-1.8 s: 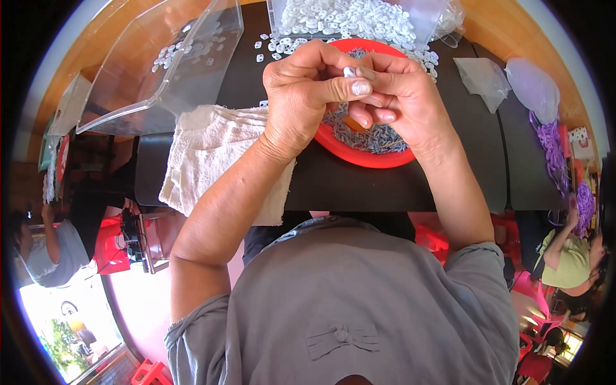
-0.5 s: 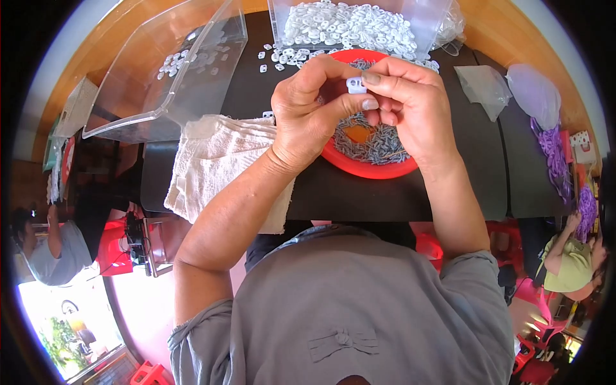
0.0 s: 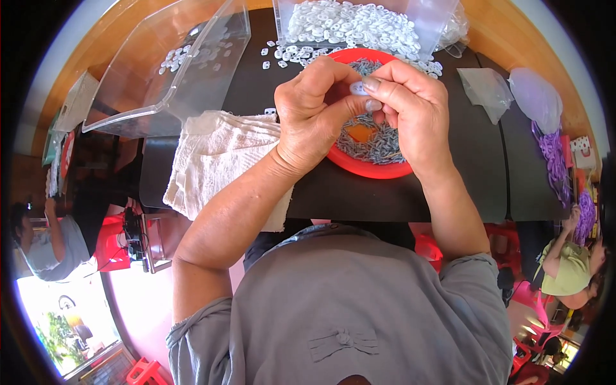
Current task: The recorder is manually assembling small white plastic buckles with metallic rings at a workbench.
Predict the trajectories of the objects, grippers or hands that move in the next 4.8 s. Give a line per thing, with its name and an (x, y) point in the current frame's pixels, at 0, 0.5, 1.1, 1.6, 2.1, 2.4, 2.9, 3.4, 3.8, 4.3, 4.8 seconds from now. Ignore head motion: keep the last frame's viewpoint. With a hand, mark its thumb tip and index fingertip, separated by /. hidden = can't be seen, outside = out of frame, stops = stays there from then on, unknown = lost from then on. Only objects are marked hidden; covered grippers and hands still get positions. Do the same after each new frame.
white plastic buckle: (359, 89) (361, 80) (261, 17) (249, 31) (238, 45) hidden hidden hidden (238, 17) hidden hidden
clear plastic bin with a few buckles: (174, 68) (174, 68) (174, 68) (174, 68) (174, 68) (174, 68) (174, 68) (174, 68) (174, 68) (158, 78) (163, 85)
left hand: (371, 102)/(356, 85) (372, 97)/(353, 77) (272, 22)/(250, 15) (251, 308)/(255, 252) (267, 134)/(272, 114) (276, 35)/(272, 34) (271, 38)/(268, 38) (266, 40)/(262, 41) (220, 13)/(224, 5) (175, 62)/(163, 73) (241, 79)/(219, 74)
right hand: (374, 81)/(370, 96) (384, 65)/(371, 79) (394, 52)/(382, 69) (382, 55)/(376, 70) (370, 66)/(367, 80) (363, 74)/(363, 90) (356, 88)/(363, 97) (352, 82)/(360, 91) (354, 82)/(361, 88) (351, 82)/(358, 91) (335, 103)/(341, 101)

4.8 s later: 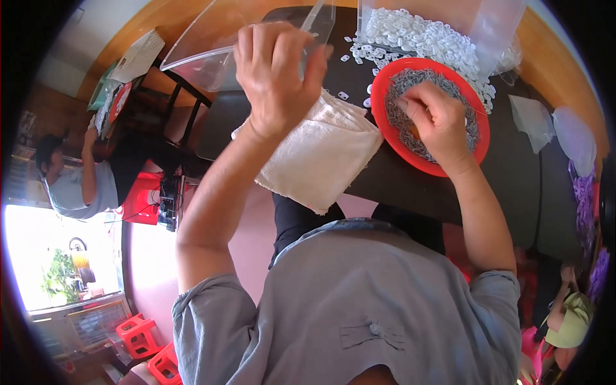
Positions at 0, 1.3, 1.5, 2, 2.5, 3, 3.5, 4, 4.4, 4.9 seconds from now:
white plastic buckle frame: (343, 95) (356, 89) hidden hidden hidden hidden hidden hidden hidden (420, 92)
left hand: (327, 58)/(310, 48) (351, 93)/(344, 87) (356, 95)/(346, 87) (359, 94)/(356, 88) (373, 86)/(367, 81) (352, 96)/(349, 86) (348, 103)/(344, 96) (392, 86)/(394, 82) (414, 86)/(412, 89) (418, 96)/(414, 94)
right hand: (403, 99)/(409, 98) (430, 101)/(435, 97) (429, 112)/(428, 107) (426, 111)/(422, 108) (423, 108)/(422, 105) (428, 107)/(423, 104) (428, 106)/(420, 102) (420, 101)/(419, 92) (428, 90)/(427, 91) (433, 92)/(434, 99)

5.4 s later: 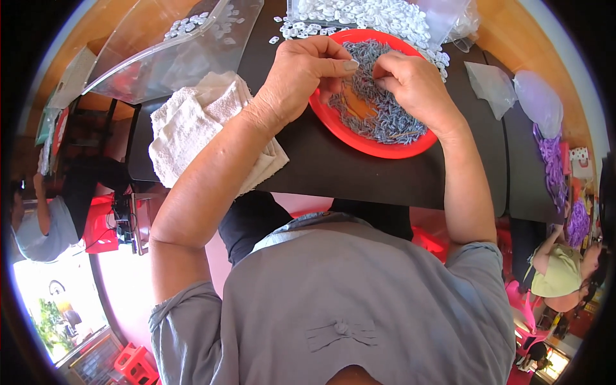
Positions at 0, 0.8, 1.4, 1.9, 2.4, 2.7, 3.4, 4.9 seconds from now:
white plastic buckle frame: (354, 64) (361, 54) (367, 47) (365, 47) (367, 48) (366, 48) (365, 51) (359, 48)
small gray metal pin: hidden (382, 51) (378, 50) (375, 48) (376, 50) (375, 49) (371, 52) (364, 49)
left hand: (353, 65)/(350, 65) (371, 46)/(369, 51) (368, 50)/(365, 52) (366, 51)/(363, 53) (366, 51)/(365, 54) (365, 50)/(364, 53) (365, 52)/(365, 57) (357, 51)/(360, 55)
right hand: (383, 82)/(382, 77) (388, 55)/(387, 53) (388, 52)/(387, 49) (388, 51)/(387, 46) (389, 51)/(389, 46) (387, 52)/(389, 48) (383, 54)/(384, 51) (377, 52)/(369, 46)

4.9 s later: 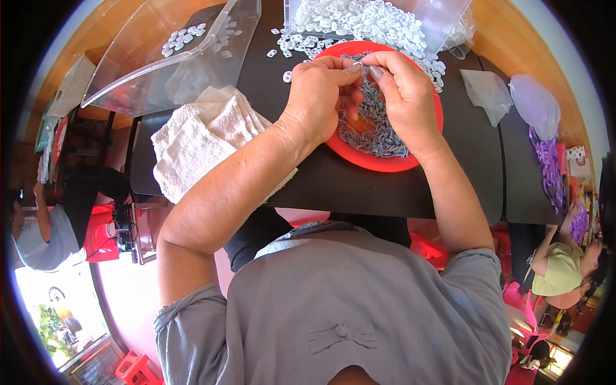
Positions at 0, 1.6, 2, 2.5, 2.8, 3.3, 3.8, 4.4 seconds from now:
left hand: (355, 67)/(359, 71) (361, 71)/(359, 79) (355, 73)/(352, 79) (357, 76)/(354, 84) (356, 73)/(356, 81) (356, 75)/(356, 83) (357, 70)/(358, 78) (363, 73)/(360, 81)
right hand: (375, 68)/(368, 62) (383, 72)/(376, 64) (376, 78)/(370, 71) (375, 71)/(372, 66) (374, 73)/(371, 69) (369, 72)/(366, 71) (374, 74)/(367, 68) (384, 76)/(374, 67)

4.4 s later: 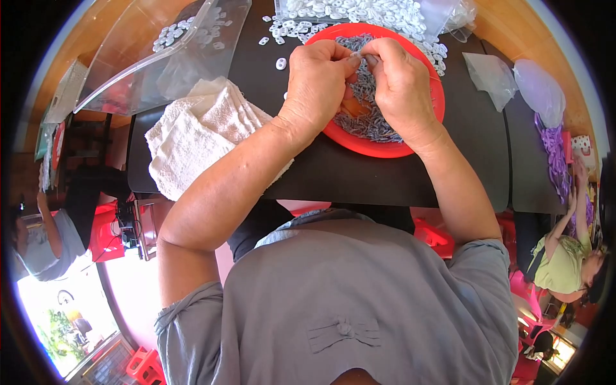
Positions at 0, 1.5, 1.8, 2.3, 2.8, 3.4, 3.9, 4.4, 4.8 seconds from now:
white plastic buckle frame: (357, 54) hidden hidden hidden hidden (332, 27) (329, 24) (334, 27) (351, 38)
white oval buckle cap: (281, 64) (281, 64) (281, 64) (281, 64) (281, 57) hidden hidden (362, 41) (373, 35)
left hand: (358, 57)/(355, 65) (360, 56)/(359, 66) (367, 62)/(365, 70) (385, 91)/(386, 91) (381, 88)/(387, 85) (326, 31)/(341, 33) (326, 29)/(331, 29) (334, 30)/(338, 38) (351, 43)/(354, 50)
right hand: (381, 59)/(369, 50) (380, 48)/(375, 45) (376, 56)/(375, 58) (295, 52)/(292, 43) (300, 56)/(299, 45) (338, 69)/(325, 62) (328, 70)/(328, 61) (367, 41)/(358, 44) (382, 34)/(373, 39)

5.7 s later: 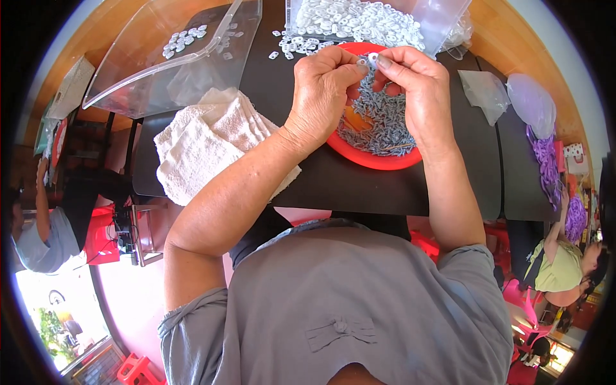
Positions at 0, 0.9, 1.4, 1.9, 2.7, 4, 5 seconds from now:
white plastic buckle frame: (362, 63) (374, 73) (374, 77) (368, 72) hidden hidden hidden
white oval buckle cap: (373, 60) (378, 72) (376, 76) (371, 72) hidden hidden hidden
left hand: (364, 67)/(363, 74) (387, 89)/(380, 65) (389, 90)/(378, 74) (384, 83)/(373, 69) (275, 7)/outside (309, 67)/(306, 62) (300, 73)/(292, 57)
right hand: (382, 59)/(374, 60) (388, 64)/(375, 75) (385, 69)/(373, 80) (384, 68)/(375, 83) (372, 91)/(379, 84) (371, 89)/(375, 84) (367, 99)/(360, 94)

